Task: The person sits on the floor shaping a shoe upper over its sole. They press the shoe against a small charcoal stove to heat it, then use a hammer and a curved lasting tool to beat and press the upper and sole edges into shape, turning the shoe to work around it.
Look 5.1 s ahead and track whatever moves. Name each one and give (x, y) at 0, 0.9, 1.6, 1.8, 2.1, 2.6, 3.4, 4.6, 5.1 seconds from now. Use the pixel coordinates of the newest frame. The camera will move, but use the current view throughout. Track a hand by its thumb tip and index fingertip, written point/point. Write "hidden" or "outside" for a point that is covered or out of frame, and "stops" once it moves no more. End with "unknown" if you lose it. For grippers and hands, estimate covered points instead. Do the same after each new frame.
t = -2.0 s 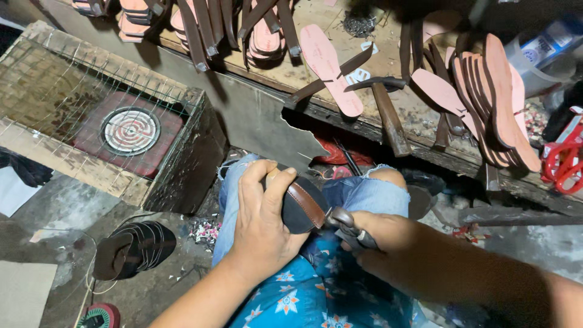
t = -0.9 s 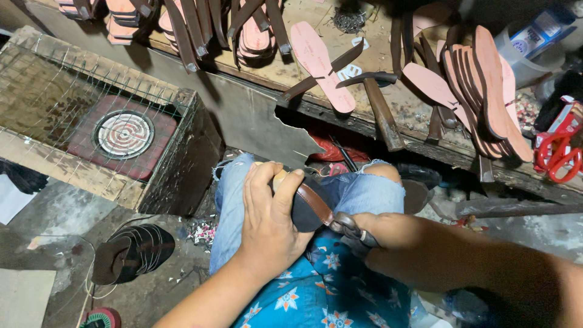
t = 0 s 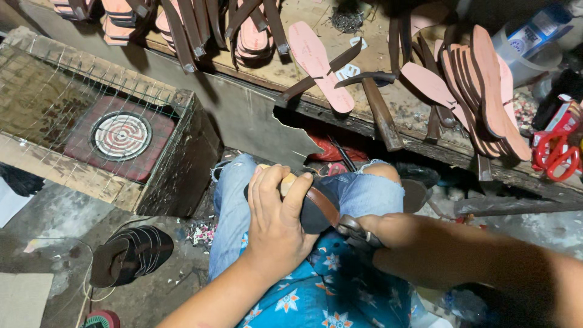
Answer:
black shoe on a wooden last: (314, 207) (315, 204) (270, 142) (260, 141) (259, 157) (275, 184) (251, 141) (238, 164) (263, 221)
metal lasting pincers: (357, 233) (352, 226) (300, 162) (296, 172) (296, 195) (321, 208) (292, 168) (342, 220) hidden
left hand: (325, 216)/(306, 173) (321, 212)/(307, 172) (281, 158)/(248, 103) (268, 155)/(242, 93) (270, 184)/(258, 116) (276, 202)/(278, 146) (263, 156)/(238, 98) (230, 127)/(207, 80) (256, 169)/(255, 149)
right hand: (386, 261)/(361, 249) (362, 251)/(358, 230) (286, 167)/(297, 147) (298, 191)/(296, 173) (298, 212)/(278, 191) (321, 231)/(313, 217) (291, 184)/(283, 164) (345, 233)/(341, 210) (330, 226)/(328, 212)

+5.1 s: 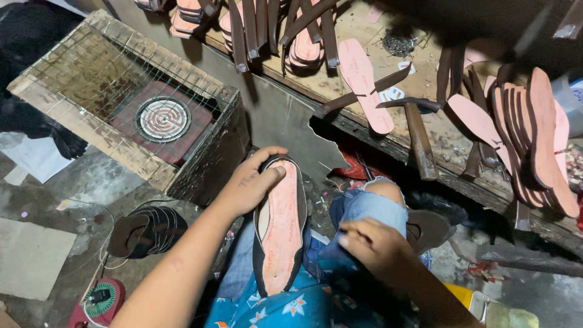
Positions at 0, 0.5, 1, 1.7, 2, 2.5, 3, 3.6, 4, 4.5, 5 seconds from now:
black shoe on a wooden last: (280, 226) (286, 225) (284, 226) (308, 243) (309, 248) (288, 206) (314, 242) (317, 248) (313, 240) (314, 215) (306, 250)
left hand: (283, 173)/(285, 154) (292, 176)/(293, 157) (292, 186)/(281, 151) (311, 270)/(310, 206) (302, 272)/(311, 216) (294, 233)/(286, 188) (311, 264)/(316, 219) (316, 272)/(318, 228) (315, 256)/(313, 220) (283, 242)/(274, 205) (303, 277)/(309, 208)
right hand: (345, 245)/(345, 230) (307, 166)/(308, 166) (302, 181)/(298, 165) (328, 262)/(329, 207) (334, 261)/(325, 200) (318, 239)/(320, 218) (336, 251)/(322, 199) (348, 247)/(317, 198) (327, 242)/(322, 191) (345, 222)/(340, 194) (337, 231)/(311, 192)

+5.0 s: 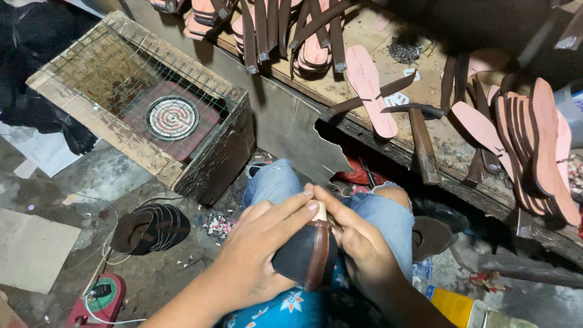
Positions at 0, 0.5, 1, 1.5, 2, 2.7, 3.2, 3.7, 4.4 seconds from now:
black shoe on a wooden last: (309, 248) (308, 232) (317, 187) (331, 197) (332, 201) (324, 196) stops
metal lasting pincers: hidden hidden hidden hidden hidden hidden (323, 233) (313, 231) (307, 224)
left hand: (304, 274)/(312, 205) (310, 253)/(300, 185) (286, 201)/(273, 169) (324, 198)/(318, 187) (325, 193)/(314, 191) (285, 211)/(287, 185) (288, 213)/(290, 195) (285, 224)/(291, 207) (292, 217)/(291, 187)
right hand: (339, 230)/(314, 192) (337, 218)/(319, 178) (352, 212)/(349, 176) (351, 193)/(351, 188) (350, 191)/(353, 189) (361, 303)/(372, 276) (318, 252)/(320, 233) (310, 245)/(321, 238) (311, 237)/(318, 228)

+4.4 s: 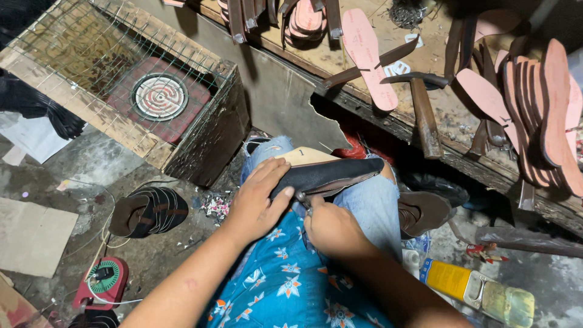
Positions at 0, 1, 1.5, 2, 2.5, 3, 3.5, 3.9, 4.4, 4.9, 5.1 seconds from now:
black shoe on a wooden last: (321, 173) (325, 173) (328, 174) (331, 175) (329, 178) (329, 175) (336, 179) (335, 176) (338, 175) stops
metal lasting pincers: (305, 202) (329, 196) (327, 198) (330, 201) (346, 200) (342, 196) (354, 203) (356, 198) (348, 208) (348, 218) (353, 206)
left hand: (288, 196)/(287, 166) (295, 193)/(293, 166) (297, 191)/(303, 167) (319, 191)/(322, 160) (316, 195)/(316, 162) (321, 187)/(319, 158) (330, 195)/(332, 161) (330, 187)/(328, 161) (337, 186)/(338, 163) (338, 194)/(339, 167) (339, 194)/(340, 166)
right hand: (309, 215)/(316, 207) (330, 209)/(342, 206) (335, 217)/(342, 207) (347, 219)/(348, 207) (347, 212)/(356, 206) (342, 221)/(352, 207) (355, 217)/(366, 210) (356, 211)/(362, 201) (342, 226)/(335, 218) (346, 224)/(337, 222) (351, 222)/(354, 215)

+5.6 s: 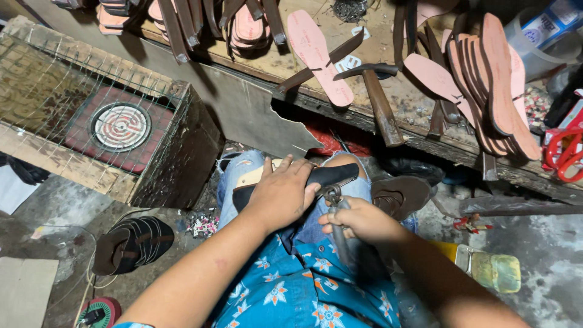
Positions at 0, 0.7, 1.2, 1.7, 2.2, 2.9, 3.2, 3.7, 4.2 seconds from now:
black shoe on a wooden last: (313, 177) (310, 176) (311, 177) (305, 184) (308, 184) (292, 187) (292, 184) (305, 193) (301, 156)
metal lasting pincers: (335, 214) (329, 219) (348, 254) stops
wooden-handled hammer: (380, 100) (380, 100) (378, 99) (389, 127) (357, 183) (335, 183) (304, 184) (368, 145) (392, 110)
left hand: (316, 189)/(309, 163) (323, 181)/(308, 169) (316, 198)/(308, 164) (298, 200)/(299, 168) (302, 196)/(303, 167) (269, 200)/(271, 170) (270, 194)/(273, 166) (285, 205)/(287, 177) (298, 150)/(282, 119)
right hand: (331, 218)/(325, 209) (335, 241)/(336, 219) (371, 149)/(393, 120) (384, 177)/(381, 161) (359, 208)/(362, 203) (331, 205)/(335, 193) (312, 207)/(317, 192) (369, 169)/(385, 151) (392, 134)/(406, 114)

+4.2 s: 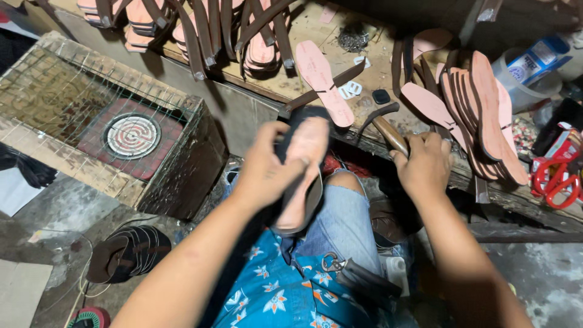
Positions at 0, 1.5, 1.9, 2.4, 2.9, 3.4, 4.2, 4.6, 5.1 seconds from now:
black shoe on a wooden last: (302, 170) (297, 197) (296, 201) (298, 194) (299, 194) (300, 193) (287, 193) stops
metal lasting pincers: (348, 270) (354, 224) (346, 225) (340, 210) (334, 208) (331, 223) (303, 226) (295, 223) (289, 218)
left hand: (300, 164)/(287, 136) (316, 210)/(319, 192) (318, 219)/(320, 200) (315, 206)/(312, 194) (324, 198)/(314, 184) (322, 194)/(311, 185) (262, 218)/(258, 185) (269, 227)/(264, 192) (273, 223)/(267, 190)
right hand: (390, 155)/(404, 138) (352, 242)/(360, 225) (346, 239)/(353, 222) (346, 228)/(350, 217) (351, 225)/(348, 212) (345, 237)/(347, 231) (302, 241)/(295, 233) (298, 243)/(298, 213) (297, 233)/(295, 217)

